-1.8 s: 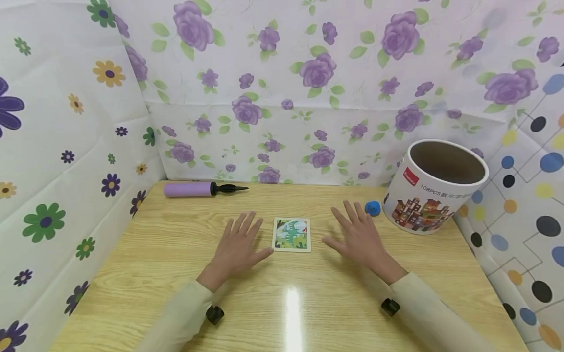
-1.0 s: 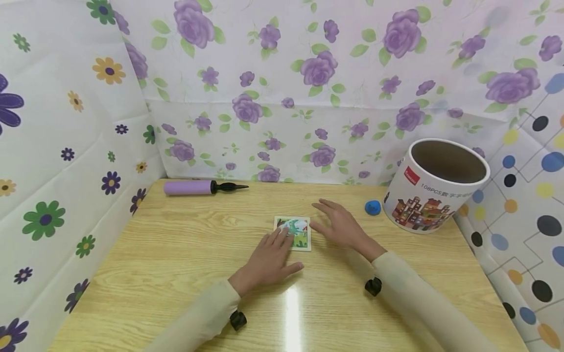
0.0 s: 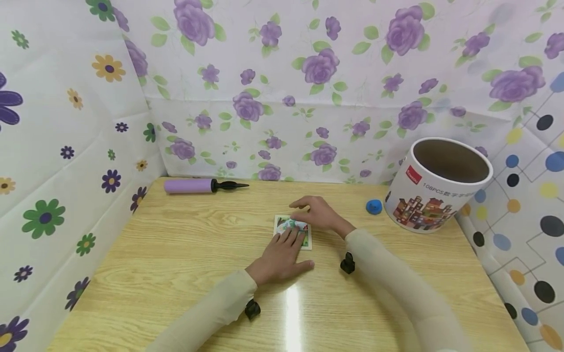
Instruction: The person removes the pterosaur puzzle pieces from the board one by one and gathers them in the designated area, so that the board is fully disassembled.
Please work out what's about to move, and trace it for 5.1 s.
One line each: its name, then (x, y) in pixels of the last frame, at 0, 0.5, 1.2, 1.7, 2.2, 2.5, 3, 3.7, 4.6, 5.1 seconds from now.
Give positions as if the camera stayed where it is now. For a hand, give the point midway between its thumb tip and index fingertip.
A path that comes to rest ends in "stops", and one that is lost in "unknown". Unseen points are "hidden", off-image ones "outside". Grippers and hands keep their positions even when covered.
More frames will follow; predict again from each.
puzzle corner piece with dark foliage and sky: (282, 221) (282, 221) (282, 221) (283, 220) (283, 220) (283, 219) (288, 217) (315, 217) (319, 222) (319, 223)
right hand: (287, 210) (280, 215) (276, 220) (277, 220) (277, 219) (277, 218) (285, 209) (312, 209) stops

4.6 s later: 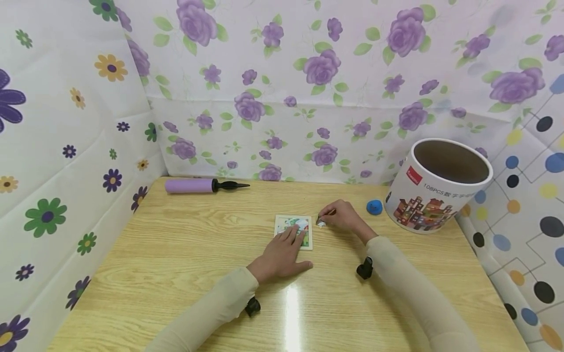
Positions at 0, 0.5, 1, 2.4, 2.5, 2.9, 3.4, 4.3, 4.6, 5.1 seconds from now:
puzzle edge piece with teal and white pattern: (293, 222) (293, 222) (293, 222) (292, 224) (292, 224) (292, 224) (293, 223) (297, 216) (315, 215) (332, 222)
right hand: (316, 216) (314, 213) (305, 214) (283, 221) (283, 221) (283, 221) (285, 219) (296, 209) (312, 209) (327, 214)

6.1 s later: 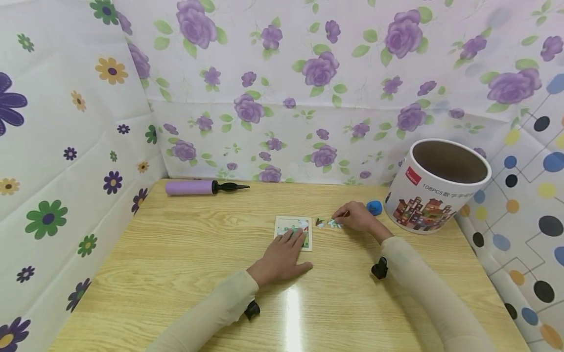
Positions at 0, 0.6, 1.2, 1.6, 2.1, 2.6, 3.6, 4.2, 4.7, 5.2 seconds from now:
pale puzzle corner piece with red mark: (304, 224) (304, 224) (304, 224) (304, 224) (304, 225) (303, 223) (328, 220) (349, 224) stops
right hand: (329, 218) (320, 215) (301, 217) (297, 219) (296, 224) (298, 219) (324, 213) (343, 216) stops

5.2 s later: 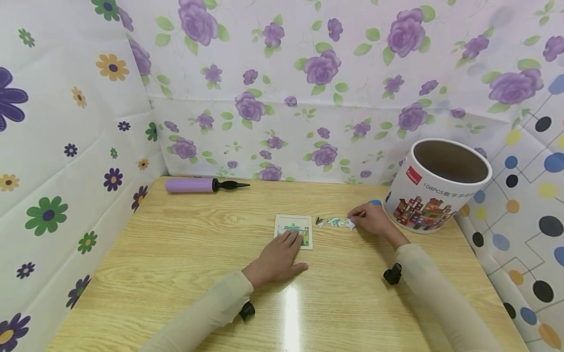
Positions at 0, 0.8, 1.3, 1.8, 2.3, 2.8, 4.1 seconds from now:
right hand: (344, 216) (319, 213) (300, 214) (283, 219) (277, 224) stops

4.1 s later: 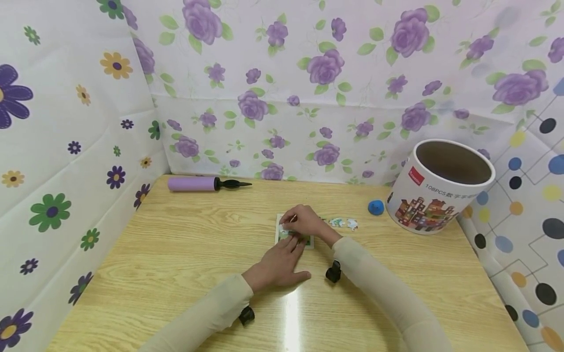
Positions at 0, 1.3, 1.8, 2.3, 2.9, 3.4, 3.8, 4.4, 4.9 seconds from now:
pale blue puzzle edge piece: (284, 230) (316, 228) (322, 234) stops
right hand: (278, 223) (312, 221) (316, 228) (317, 229) (314, 225) (302, 223) (292, 221) stops

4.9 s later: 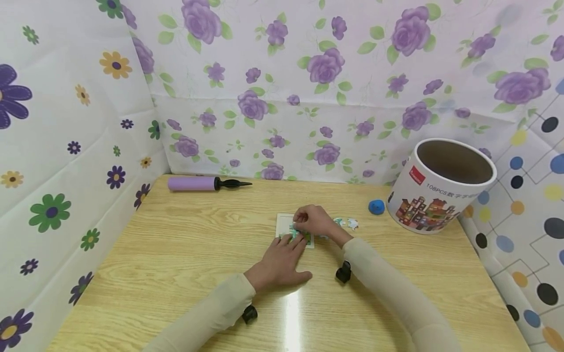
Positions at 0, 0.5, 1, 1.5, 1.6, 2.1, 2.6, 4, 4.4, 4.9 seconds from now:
teal pterosaur body puzzle piece: (295, 231) (299, 225) (319, 224) (333, 230) (335, 232) (340, 236) (340, 237) (337, 238) hidden hidden
right hand: (290, 223) (295, 216) (316, 215) (330, 220) (332, 221) (336, 226) (334, 228) (306, 222) (300, 223) (297, 225)

